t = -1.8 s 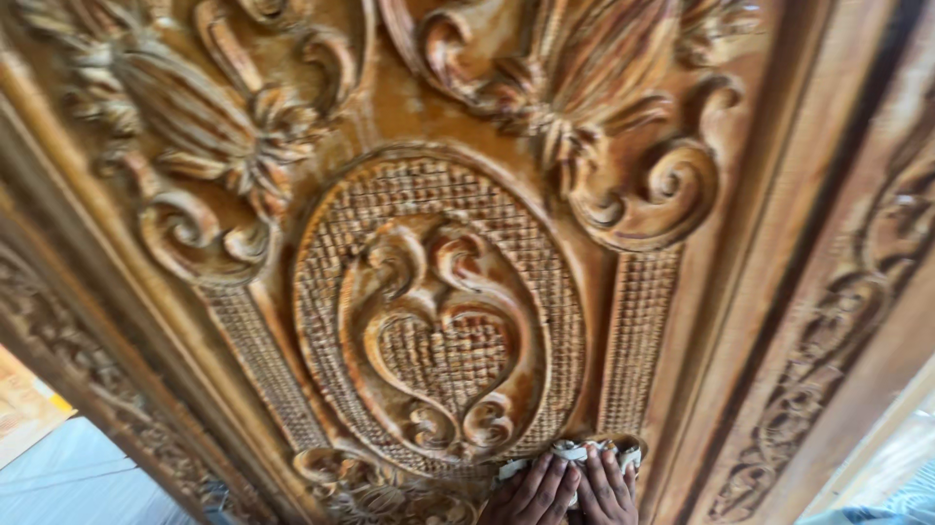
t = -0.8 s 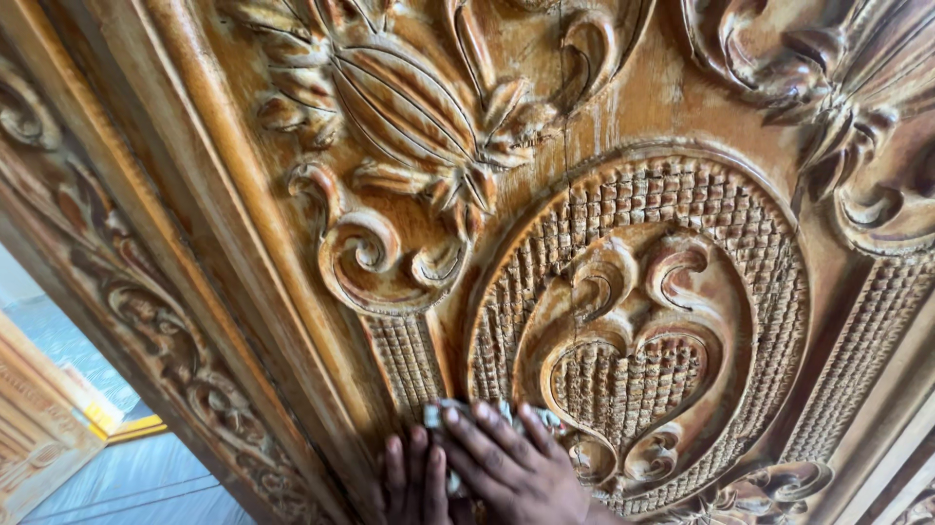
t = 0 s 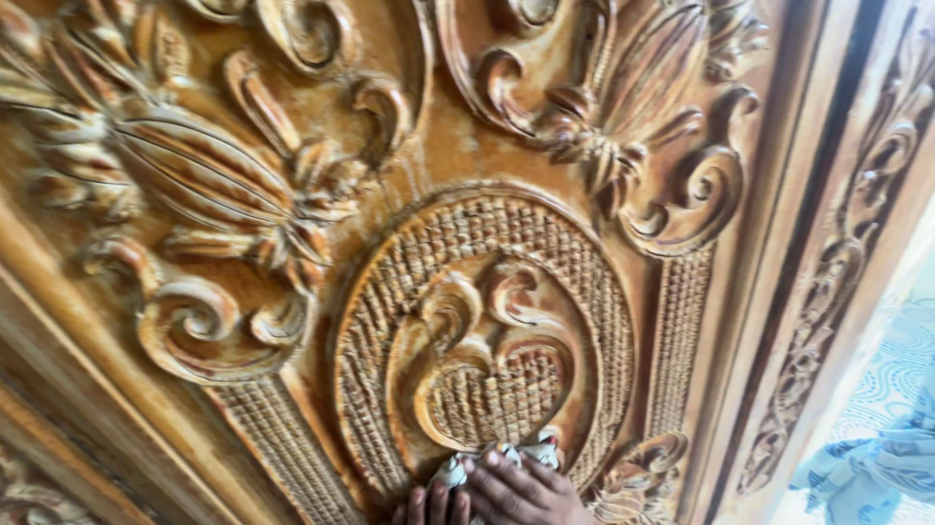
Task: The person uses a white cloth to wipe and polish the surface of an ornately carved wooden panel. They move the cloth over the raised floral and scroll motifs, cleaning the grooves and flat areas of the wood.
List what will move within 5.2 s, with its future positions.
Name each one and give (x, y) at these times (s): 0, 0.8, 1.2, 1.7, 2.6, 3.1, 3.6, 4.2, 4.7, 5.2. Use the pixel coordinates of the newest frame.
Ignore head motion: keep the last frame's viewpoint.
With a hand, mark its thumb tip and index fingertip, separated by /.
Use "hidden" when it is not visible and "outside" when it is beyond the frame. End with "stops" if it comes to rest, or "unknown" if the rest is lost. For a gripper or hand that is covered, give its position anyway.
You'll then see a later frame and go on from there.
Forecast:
white cloth: (494, 464) (782, 231) (731, 399) (728, 241) (369, 348) (530, 166) (744, 132) (837, 262) outside (775, 341)
left hand: (458, 492)/(448, 473) (794, 274)/(815, 206) (781, 430)/(804, 386) (686, 288)/(738, 240) (381, 440)/(303, 390) (477, 221)/(540, 150) (833, 186)/(884, 67) (875, 288)/outside outside (771, 410)/(791, 356)
right hand: (489, 493)/(465, 482) (826, 255)/(828, 197) (750, 428)/(767, 387) (694, 297)/(730, 230) (380, 434)/(312, 389) (539, 243)/(531, 143) (826, 154)/(864, 66) (918, 281)/(931, 240) (927, 418)/(916, 370) (720, 391)/(758, 343)

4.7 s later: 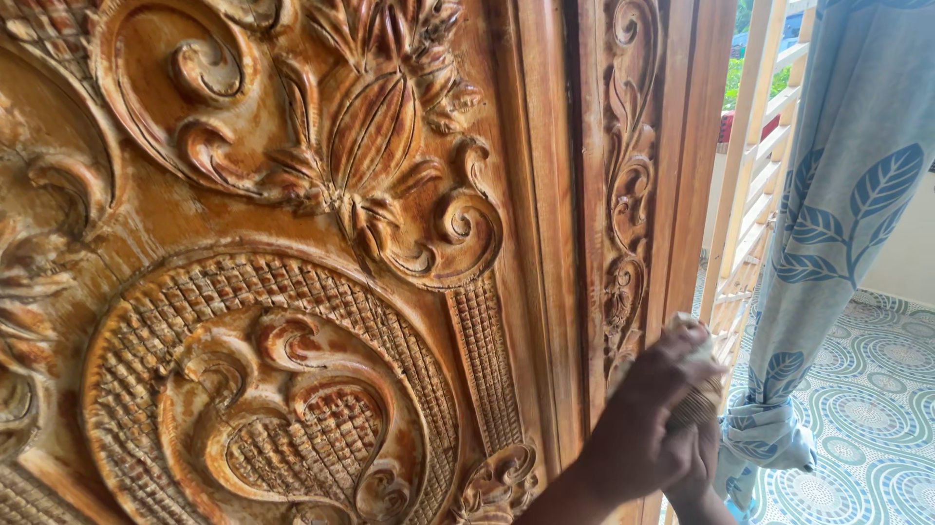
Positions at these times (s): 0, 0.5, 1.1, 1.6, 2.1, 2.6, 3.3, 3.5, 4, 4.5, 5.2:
white cloth: (690, 357) (526, 366) (539, 168) (602, 335) (483, 471) outside outside outside outside (500, 459) (436, 426)
left hand: (698, 406)/(708, 373) (511, 439)/(518, 385) (544, 235)/(566, 168) (605, 384)/(612, 335) outside/(477, 483) outside outside outside outside (509, 514)/(504, 469) (453, 504)/(459, 446)
right hand: (686, 408)/(683, 363) (501, 419)/(523, 368) (572, 212)/(534, 196) (596, 379)/(607, 339) (482, 510)/(481, 484) outside outside outside outside (540, 501)/(519, 468) (462, 486)/(466, 427)

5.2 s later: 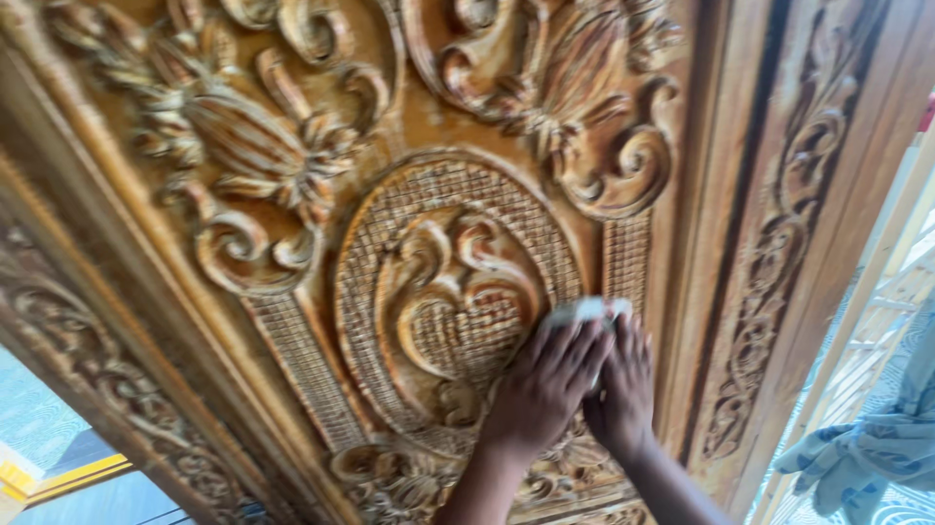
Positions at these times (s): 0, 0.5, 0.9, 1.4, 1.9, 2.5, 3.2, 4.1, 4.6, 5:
white cloth: (581, 324) (302, 194) (274, 250) (490, 199) (514, 383) (421, 415) (467, 424) (445, 446) (360, 444) (423, 478)
left hand: (586, 381)/(601, 339) (295, 255)/(300, 214) (300, 294)/(267, 240) (530, 254)/(506, 163) (507, 417)/(522, 379) (405, 450)/(408, 416) (467, 460)/(464, 428) (430, 479)/(434, 451) (348, 480)/(351, 449) (427, 494)/(418, 477)
right hand: (591, 377)/(606, 331) (336, 264)/(310, 202) (321, 296)/(286, 256) (506, 238)/(514, 164) (540, 414)/(532, 370) (435, 450)/(418, 411) (491, 449)/(466, 423) (463, 478)/(450, 453) (384, 481)/(358, 449) (445, 513)/(423, 487)

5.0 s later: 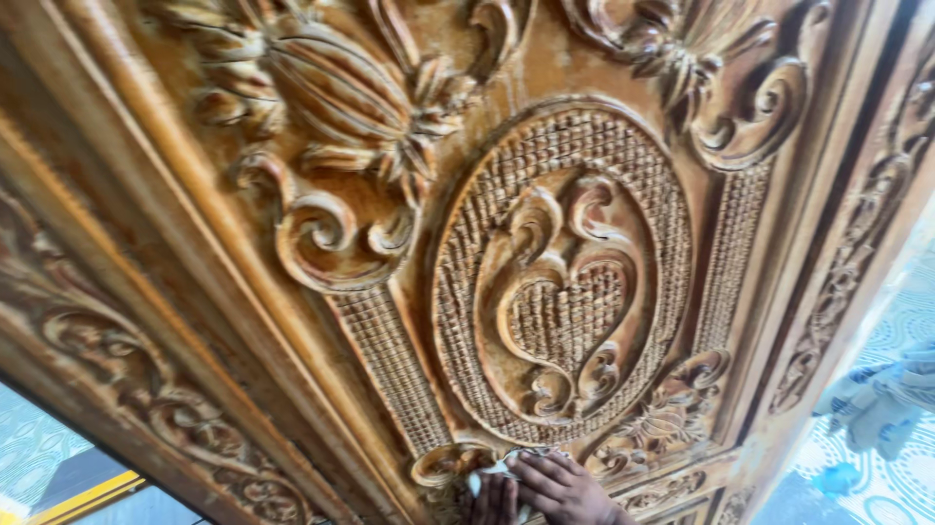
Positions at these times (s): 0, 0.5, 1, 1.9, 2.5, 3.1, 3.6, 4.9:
white cloth: (511, 472) (636, 419) (599, 451) (581, 458) (369, 416) (352, 0) outside (485, 58)
left hand: (520, 489)/(511, 474) (627, 463)/(634, 422) (588, 486)/(598, 449) (589, 501)/(584, 463) (368, 456)/(350, 421) (363, 80)/outside outside (523, 176)/(465, 56)
right hand: (539, 505)/(514, 482) (666, 454)/(639, 423) (630, 474)/(600, 446) (598, 487)/(581, 458) (386, 452)/(348, 411) (392, 34)/outside outside (507, 176)/(455, 79)

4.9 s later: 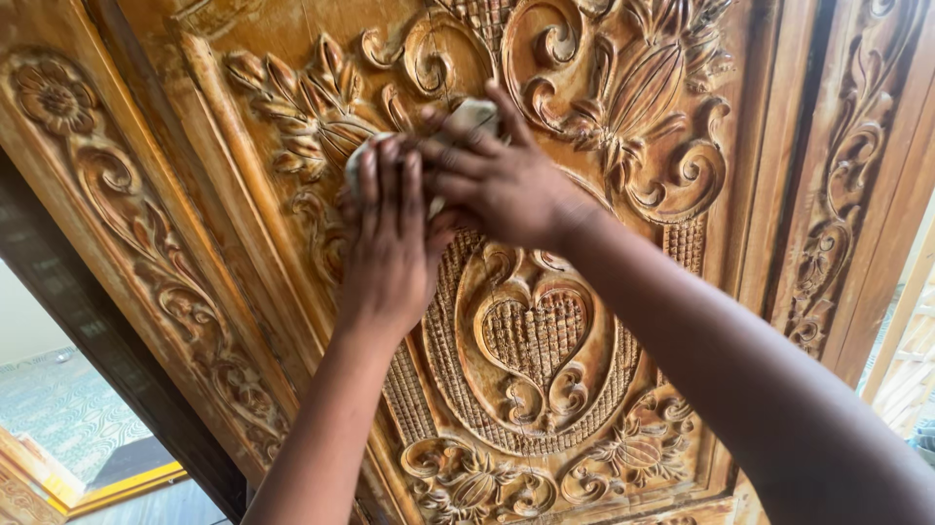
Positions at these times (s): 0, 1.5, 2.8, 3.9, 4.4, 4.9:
white cloth: (424, 157) (547, 152) (679, 170) (334, 188) (460, 117) (617, 163)
left hand: (448, 223)/(411, 157) (518, 165)/(569, 118) (725, 176)/(766, 128) (363, 237)/(312, 166) (495, 166)/(433, 93) (596, 184)/(624, 132)
right hand: (438, 223)/(407, 168) (586, 188)/(599, 111) (738, 197)/(754, 139) (346, 260)/(304, 191) (475, 157)/(438, 107) (599, 203)/(626, 131)

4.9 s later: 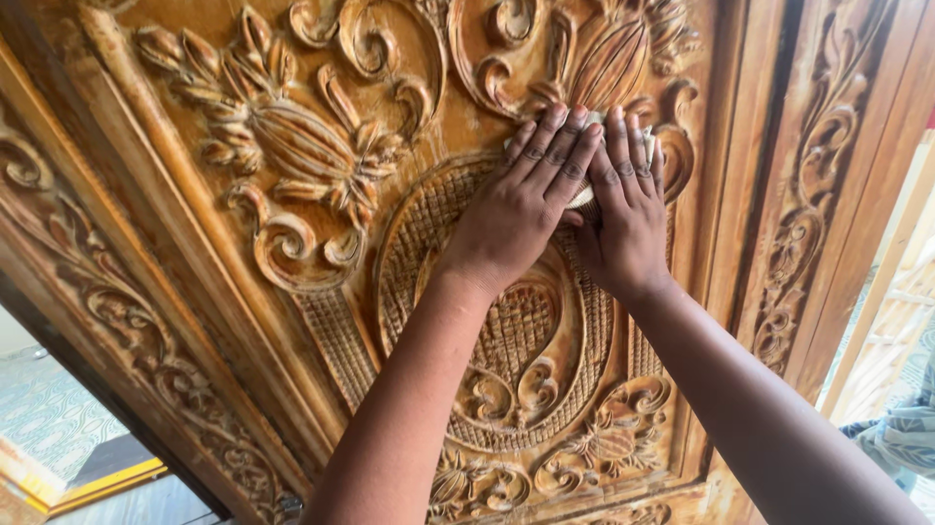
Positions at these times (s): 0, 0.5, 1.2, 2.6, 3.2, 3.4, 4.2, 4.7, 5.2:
white cloth: (587, 157) (429, 109) (335, 342) (613, 379) (509, 449) (469, 452) (606, 411) (558, 444) (446, 390)
left hand: (567, 178)/(594, 124) (396, 147)/(396, 87) (350, 392)/(299, 358) (600, 405)/(615, 370) (481, 479)/(493, 445) (445, 492)/(446, 457) (586, 453)/(597, 416) (553, 478)/(553, 445) (424, 419)/(425, 387)
right hand: (568, 201)/(595, 124) (412, 165)/(400, 79) (349, 387)/(294, 358) (618, 412)/(621, 366) (518, 479)/(501, 442) (484, 498)/(458, 462) (618, 446)/(607, 410) (553, 496)/(555, 445) (436, 433)/(435, 387)

